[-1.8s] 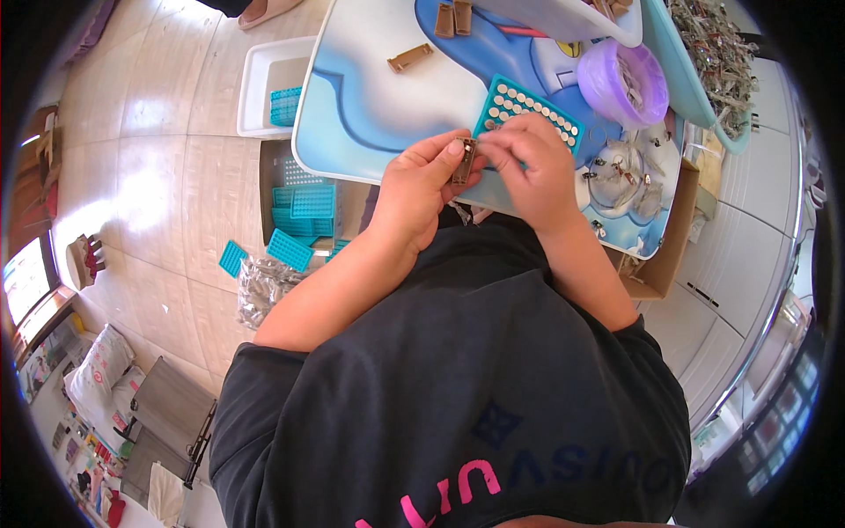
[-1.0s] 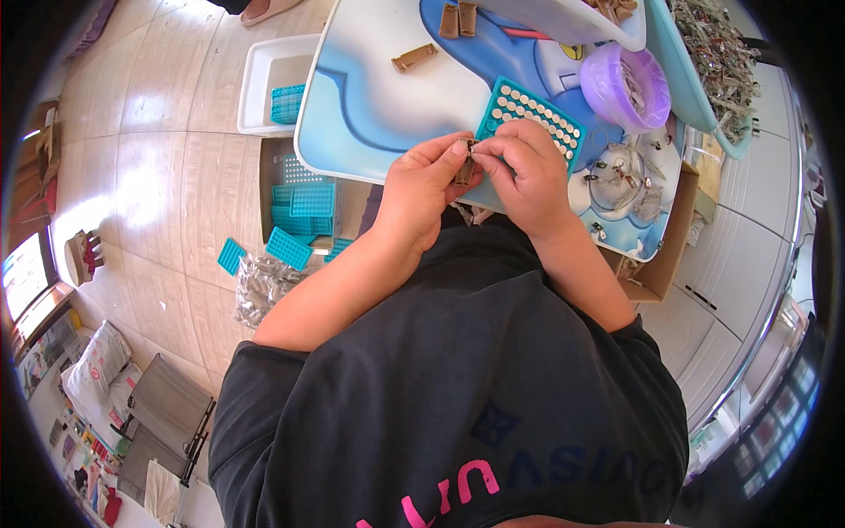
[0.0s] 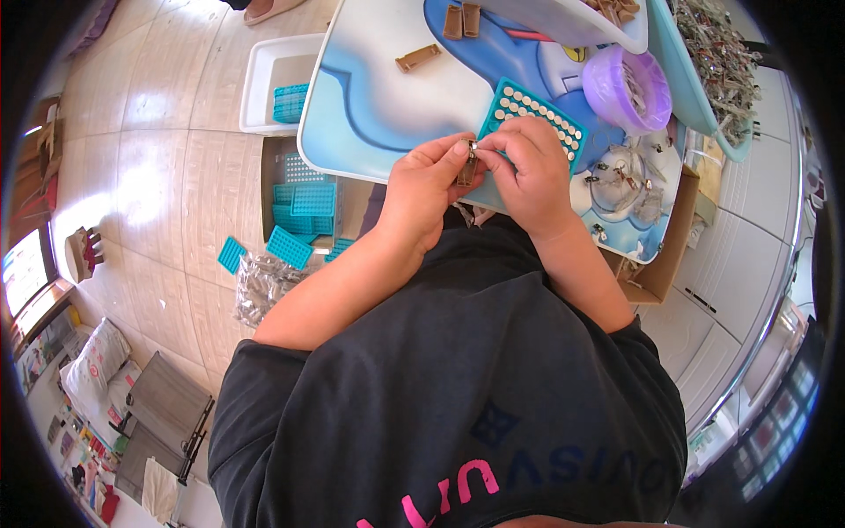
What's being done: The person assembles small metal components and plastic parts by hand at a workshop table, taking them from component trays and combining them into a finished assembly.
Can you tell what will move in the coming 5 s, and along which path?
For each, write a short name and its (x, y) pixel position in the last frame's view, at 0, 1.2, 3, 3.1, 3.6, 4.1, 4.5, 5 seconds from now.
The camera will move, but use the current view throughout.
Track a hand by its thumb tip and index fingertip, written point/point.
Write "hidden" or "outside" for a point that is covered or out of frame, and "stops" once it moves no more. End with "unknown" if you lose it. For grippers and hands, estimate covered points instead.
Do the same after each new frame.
brown plastic battery case with LED wire: (467, 165) (471, 169) (558, 210) (562, 212) (542, 190) (527, 196) (525, 196) (533, 197)
brown plastic case cover: (419, 58) (497, 157) (562, 208) (566, 209) (547, 188) (531, 195) (529, 195) (537, 197)
small clear plastic pull tab: hidden hidden hidden hidden hidden hidden (637, 71) (646, 89)
left hand: (459, 142)/(474, 138) (464, 144)/(479, 145) (548, 225)/(549, 198) (551, 226)/(551, 205) (539, 191)/(552, 173) (533, 173)/(545, 171) stops
right hand: (483, 152)/(494, 145) (498, 180)/(500, 124) (573, 219)/(573, 190) (581, 219)/(579, 194) (619, 140)/(617, 128) (611, 77)/(606, 69) (643, 73)/(637, 64) (652, 90)/(653, 88)

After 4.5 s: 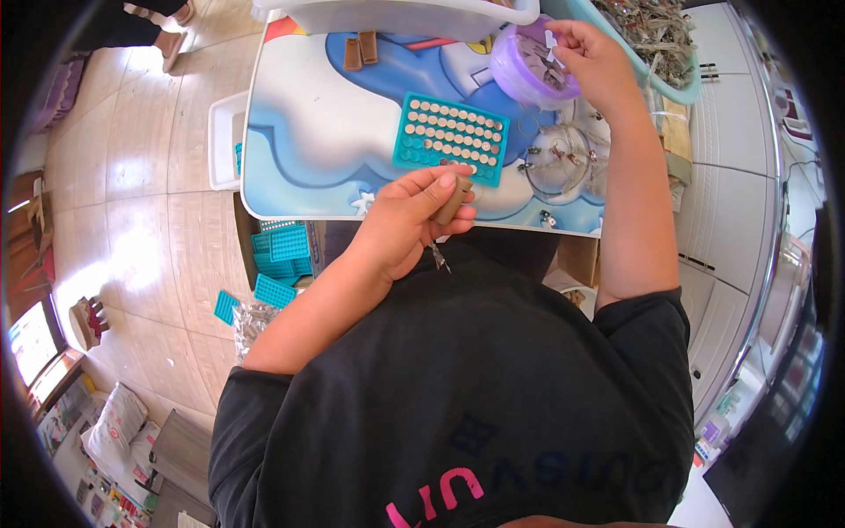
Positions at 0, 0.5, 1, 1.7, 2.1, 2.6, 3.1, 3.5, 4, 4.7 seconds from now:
brown plastic battery case with LED wire: (452, 201) (459, 200) (457, 196) (461, 200) (461, 201) (466, 202) (486, 243) (677, 243) hidden hidden
brown plastic case cover: (453, 199) (460, 198) (458, 196) (462, 200) (462, 201) (467, 202) (488, 240) (677, 243) hidden hidden
small clear plastic pull tab: (551, 44) (562, 58) (481, 180) (477, 187) (473, 186) (478, 187) hidden hidden hidden hidden
left hand: (446, 173)/(466, 171) (449, 174)/(470, 171) (444, 171)/(470, 171) (450, 175)/(477, 177) (453, 176)/(477, 179) (457, 177)/(480, 179) (479, 204)/(495, 218) (343, 31)/(341, 26) outside outside
right hand: (556, 43)/(549, 36) (567, 57)/(569, 55) (495, 186)/(498, 179) (489, 192)/(497, 185) (482, 194)/(488, 186) (483, 194)/(492, 188) (500, 248)/(503, 219) (692, 252)/(685, 240) (645, 238)/(648, 235) (622, 222)/(619, 215)

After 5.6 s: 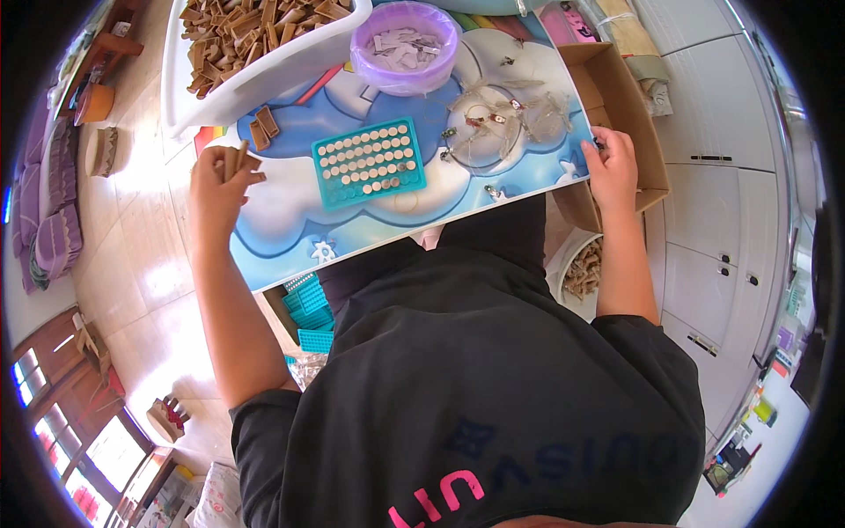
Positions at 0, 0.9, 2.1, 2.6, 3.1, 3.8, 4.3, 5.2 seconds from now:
handful of brown plastic case halves: (235, 162) (253, 160) stops
LED wire bundle with metal contacts: (597, 143) (585, 89) (568, 98) (491, 166) (467, 237) (432, 257) (418, 242) (397, 259)
left hand: (248, 167)/(238, 156) (247, 142)/(233, 131) (506, 112)/(504, 109) (480, 160)/(481, 152) (458, 208)/(464, 213) (394, 209)/(409, 206) (337, 193)/(337, 189) (369, 207)/(362, 182)
right hand: (586, 144)/(593, 133) (620, 98)/(621, 93) (598, 113)/(596, 108) (506, 97)/(506, 75) (476, 129)/(475, 123) (415, 195)/(415, 192) (415, 192)/(415, 192) (387, 213)/(389, 206)

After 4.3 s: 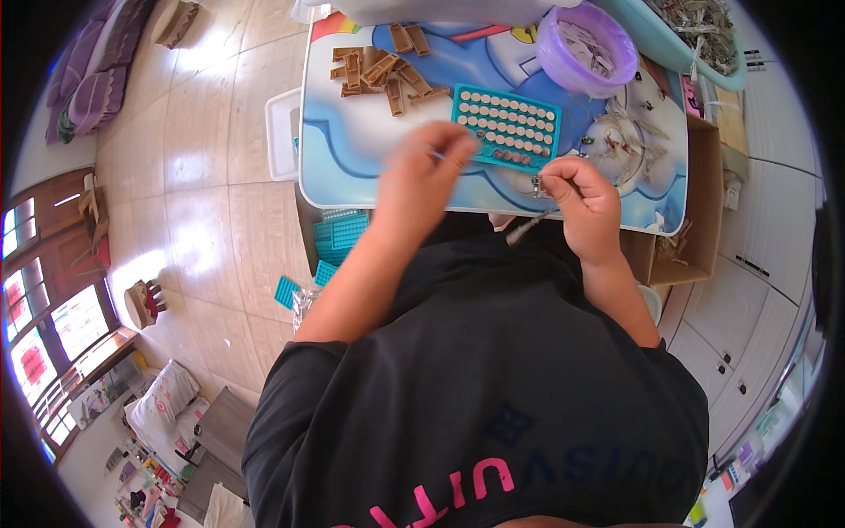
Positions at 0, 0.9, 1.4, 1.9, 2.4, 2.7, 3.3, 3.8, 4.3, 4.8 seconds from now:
LED wire bundle with metal contacts: (527, 226) (510, 234) (512, 230) (513, 235) (516, 256) (514, 249) (497, 249) (480, 240) (479, 235) (467, 236)
brown plastic battery case half: hidden (494, 170) (499, 181) (502, 186) (506, 198) (490, 180) (486, 172) (479, 178) (480, 187) (469, 188)
left hand: (466, 144)/(463, 140) (504, 172)/(498, 145) (490, 167)/(502, 148) (488, 166)/(509, 154) (496, 173)/(510, 165) (479, 160)/(490, 150) (473, 153)/(482, 140) (469, 164)/(481, 152) (471, 164)/(484, 154) (459, 170)/(473, 156)
right hand: (544, 178)/(543, 178) (519, 187)/(523, 181) (520, 174)/(525, 171) (514, 173)/(521, 168) (516, 179)/(519, 173) (505, 202)/(519, 178) (498, 206)/(499, 190) (488, 217)/(488, 203) (500, 200)/(504, 176) (587, 120)/(599, 107)

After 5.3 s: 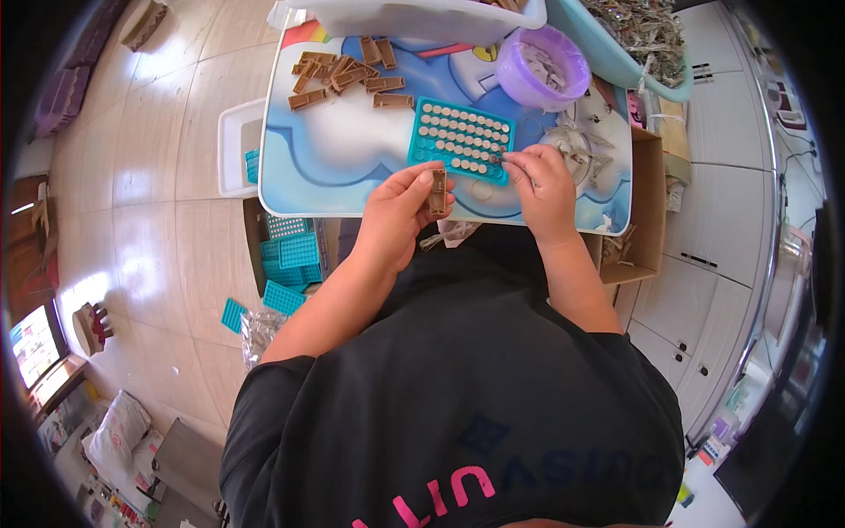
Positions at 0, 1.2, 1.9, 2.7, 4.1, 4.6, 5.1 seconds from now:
brown plastic battery case half: (437, 193) (434, 193) (433, 196) (436, 192) (395, 180) (390, 176) (440, 201)
brown plastic case cover: (393, 100) (393, 100) (393, 100) (393, 100) (393, 100) (383, 129) (457, 179)
silver button battery: hidden (457, 166) (431, 178) hidden hidden hidden hidden
left hand: (424, 171)/(439, 166) (422, 176)/(436, 167) (426, 178)/(437, 169) (425, 173)/(438, 167) (382, 160)/(399, 153) (375, 157)/(391, 149) (432, 174)/(448, 171)
right hand: (510, 167)/(512, 158) (465, 170)/(466, 162) (444, 188)/(444, 179) (464, 174)/(472, 168) (422, 118)/(420, 97) (394, 137)/(386, 104) (460, 211)/(462, 155)

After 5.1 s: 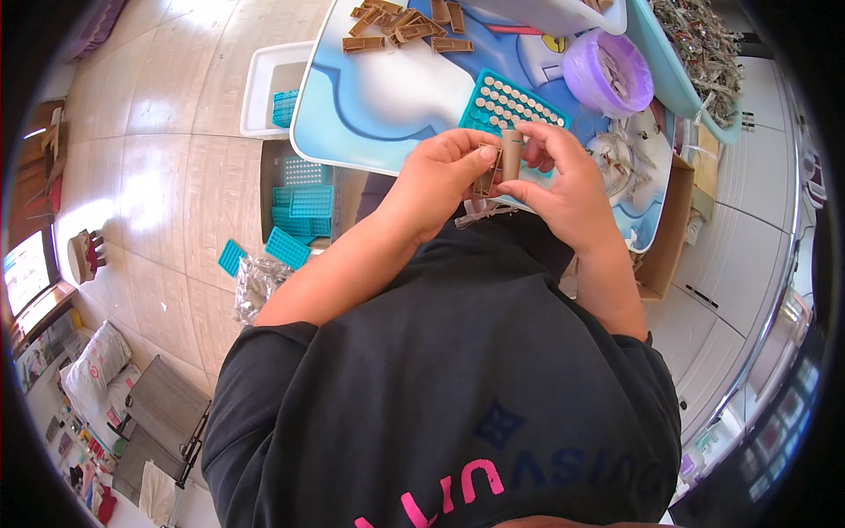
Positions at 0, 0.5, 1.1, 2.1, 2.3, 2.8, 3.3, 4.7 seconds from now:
LED wire bundle with metal contacts: (481, 215) (474, 222) hidden (506, 209) (499, 208) (481, 205) (481, 219) (481, 225)
brown plastic battery case half: (486, 173) (492, 176) (501, 167) (526, 170) (521, 169) (506, 170) (508, 169) (509, 176)
brown plastic case cover: (511, 154) (497, 175) (503, 163) (530, 167) (524, 167) (508, 169) (510, 168) (511, 175)
small clear plastic pull tab: hidden hidden hidden hidden hidden hidden (630, 71) (532, 168)
left hand: (486, 144)/(500, 145) (476, 135)/(509, 148) (507, 171)/(511, 146) (519, 179)/(517, 166) (519, 168)/(529, 156) (506, 149)/(519, 145) (506, 146)/(521, 146) (513, 151)/(528, 156)
right hand: (507, 188)/(521, 132) (488, 208)/(513, 151) (488, 207)/(516, 151) (545, 167)/(540, 156) (573, 138)/(572, 124) (593, 69)/(593, 63) (639, 83)/(634, 67) (540, 181)/(549, 169)

